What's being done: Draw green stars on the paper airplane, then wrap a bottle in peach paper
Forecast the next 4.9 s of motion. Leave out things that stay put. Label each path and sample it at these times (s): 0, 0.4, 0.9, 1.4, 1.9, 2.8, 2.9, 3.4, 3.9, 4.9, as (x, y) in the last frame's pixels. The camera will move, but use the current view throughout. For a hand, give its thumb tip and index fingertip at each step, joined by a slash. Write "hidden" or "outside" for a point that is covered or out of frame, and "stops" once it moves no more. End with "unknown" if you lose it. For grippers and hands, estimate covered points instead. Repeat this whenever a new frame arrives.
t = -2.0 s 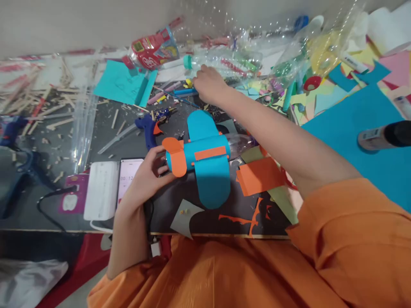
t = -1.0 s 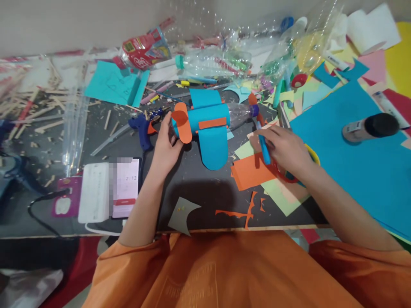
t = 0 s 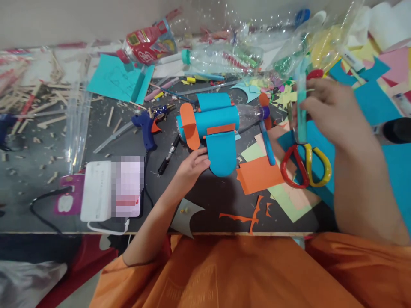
teal marker: (302, 107) (248, 142) (264, 134) (267, 136) (269, 137) (242, 159) (243, 158) (247, 157) (275, 156) (257, 159)
left hand: (212, 160)/(211, 152) (216, 139)/(218, 135) (215, 140)/(218, 129) (216, 142)/(222, 136) (218, 145)/(226, 142) (221, 168)/(224, 156) (222, 168)/(224, 157) (222, 167)/(226, 157) (218, 159)/(221, 145) (238, 170)/(239, 160)
right hand: (286, 101)/(288, 99) (248, 145)/(245, 144) (262, 136)/(257, 134) (256, 138)/(259, 132) (260, 139)/(248, 142) (230, 158)/(226, 158) (230, 157)/(227, 158) (233, 155)/(230, 157) (262, 148)/(249, 144) (230, 165)/(247, 159)

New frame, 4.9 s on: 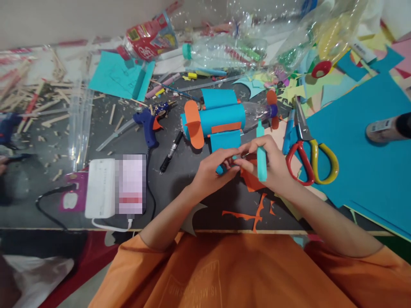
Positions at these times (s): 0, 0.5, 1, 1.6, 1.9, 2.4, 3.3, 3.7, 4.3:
teal marker: (261, 154) (274, 146) (259, 153) (296, 152) (296, 153) (286, 155) (269, 146) stops
pink marker: (161, 86) (161, 86) (161, 86) (161, 86) (160, 85) (154, 76) (233, 158) (265, 171) (262, 182)
left hand: (241, 167)/(243, 157) (224, 145)/(215, 147) (237, 157)/(228, 155) (192, 117)/(198, 111) (152, 92)/(151, 90) (144, 68)/(132, 81) (247, 194)/(247, 189) (238, 177)/(236, 175) (239, 192)/(230, 197)
right hand: (233, 162)/(250, 155) (278, 133)/(253, 142) (254, 140)/(244, 152) (287, 141)/(269, 151) (284, 145)/(269, 152) (270, 150)/(260, 154) (235, 179)/(226, 178) (244, 167)/(242, 169) (243, 184)/(241, 194)

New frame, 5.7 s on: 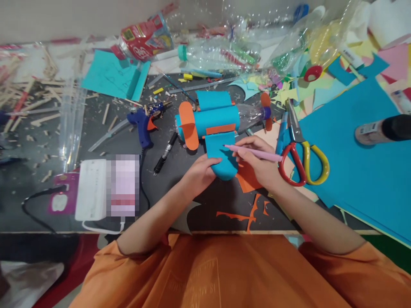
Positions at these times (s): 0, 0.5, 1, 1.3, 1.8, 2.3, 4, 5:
pink marker: (255, 153) (244, 159) (243, 159) (246, 158) (269, 161) (254, 168) stops
left hand: (224, 158)/(228, 154) (224, 164)/(228, 158) (223, 164)/(228, 157) (224, 164)/(230, 156) (223, 163)/(229, 155) (223, 162)/(229, 155) (222, 161)/(229, 151) (229, 174)/(231, 168)
right hand: (237, 148)/(235, 148) (225, 157)/(225, 158) (226, 156)/(224, 157) (227, 155)/(226, 157) (249, 157)/(241, 150) (281, 63)/(268, 57) unknown

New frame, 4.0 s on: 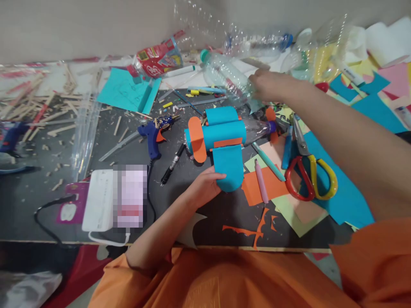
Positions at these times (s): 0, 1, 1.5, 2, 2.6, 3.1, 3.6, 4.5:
light green marker: hidden (240, 184) (240, 189) (288, 153) (250, 171) (251, 171) (263, 168) (278, 185)
left hand: (229, 174)/(236, 163) (237, 187)/(238, 181) (224, 191)/(223, 186) (220, 174)/(219, 165) (232, 171)/(233, 169) (233, 170)/(234, 168) (231, 169)/(234, 166) (195, 158)/(195, 158)

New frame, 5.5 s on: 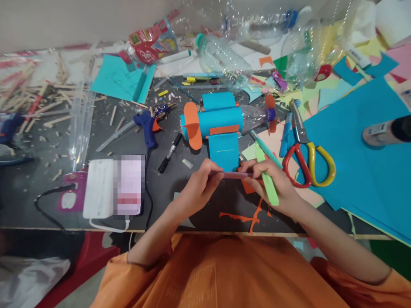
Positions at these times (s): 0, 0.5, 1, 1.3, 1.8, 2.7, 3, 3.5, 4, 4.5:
pink marker: (238, 175) (262, 159) (311, 132) stops
light green marker: (266, 178) (297, 165) (293, 146) (267, 158) (263, 161) (248, 180) (254, 173) (251, 154) (249, 153) (248, 159)
left hand: (221, 173)/(220, 176) (207, 154)/(206, 145) (216, 148)/(223, 151) (227, 158)/(232, 154) (228, 163)/(234, 155) (223, 170)/(230, 157) (222, 169)/(231, 154) (224, 168)/(230, 154) (223, 168)/(231, 144) (222, 167)/(230, 145)
right hand: (247, 177)/(254, 183) (270, 165)/(278, 165) (286, 136)/(265, 130) (246, 150)/(246, 150) (240, 154)/(241, 155) (228, 172)/(227, 175) (234, 167)/(232, 167) (241, 152)/(234, 147) (240, 151)/(233, 147) (237, 155)/(230, 156)

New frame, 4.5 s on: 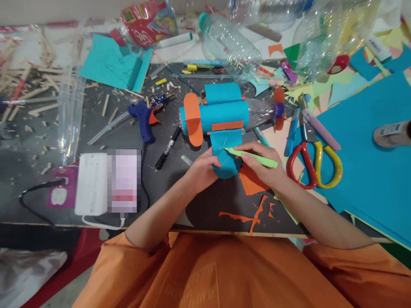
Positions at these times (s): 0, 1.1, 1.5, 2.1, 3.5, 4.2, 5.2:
light green marker: (252, 157) (259, 157) (255, 153) (257, 156) (244, 163) (251, 164) (268, 156)
left hand: (224, 165)/(233, 142) (224, 148)/(231, 150) (222, 155)/(227, 151) (222, 157)/(226, 152) (221, 166)/(226, 155) (222, 164)/(227, 153) (222, 164)/(225, 156)
right hand: (240, 153)/(232, 154) (248, 154)/(240, 153) (241, 152)/(238, 148) (242, 153)/(239, 155) (232, 164)/(228, 159) (236, 163)/(234, 165) (251, 149)/(247, 154)

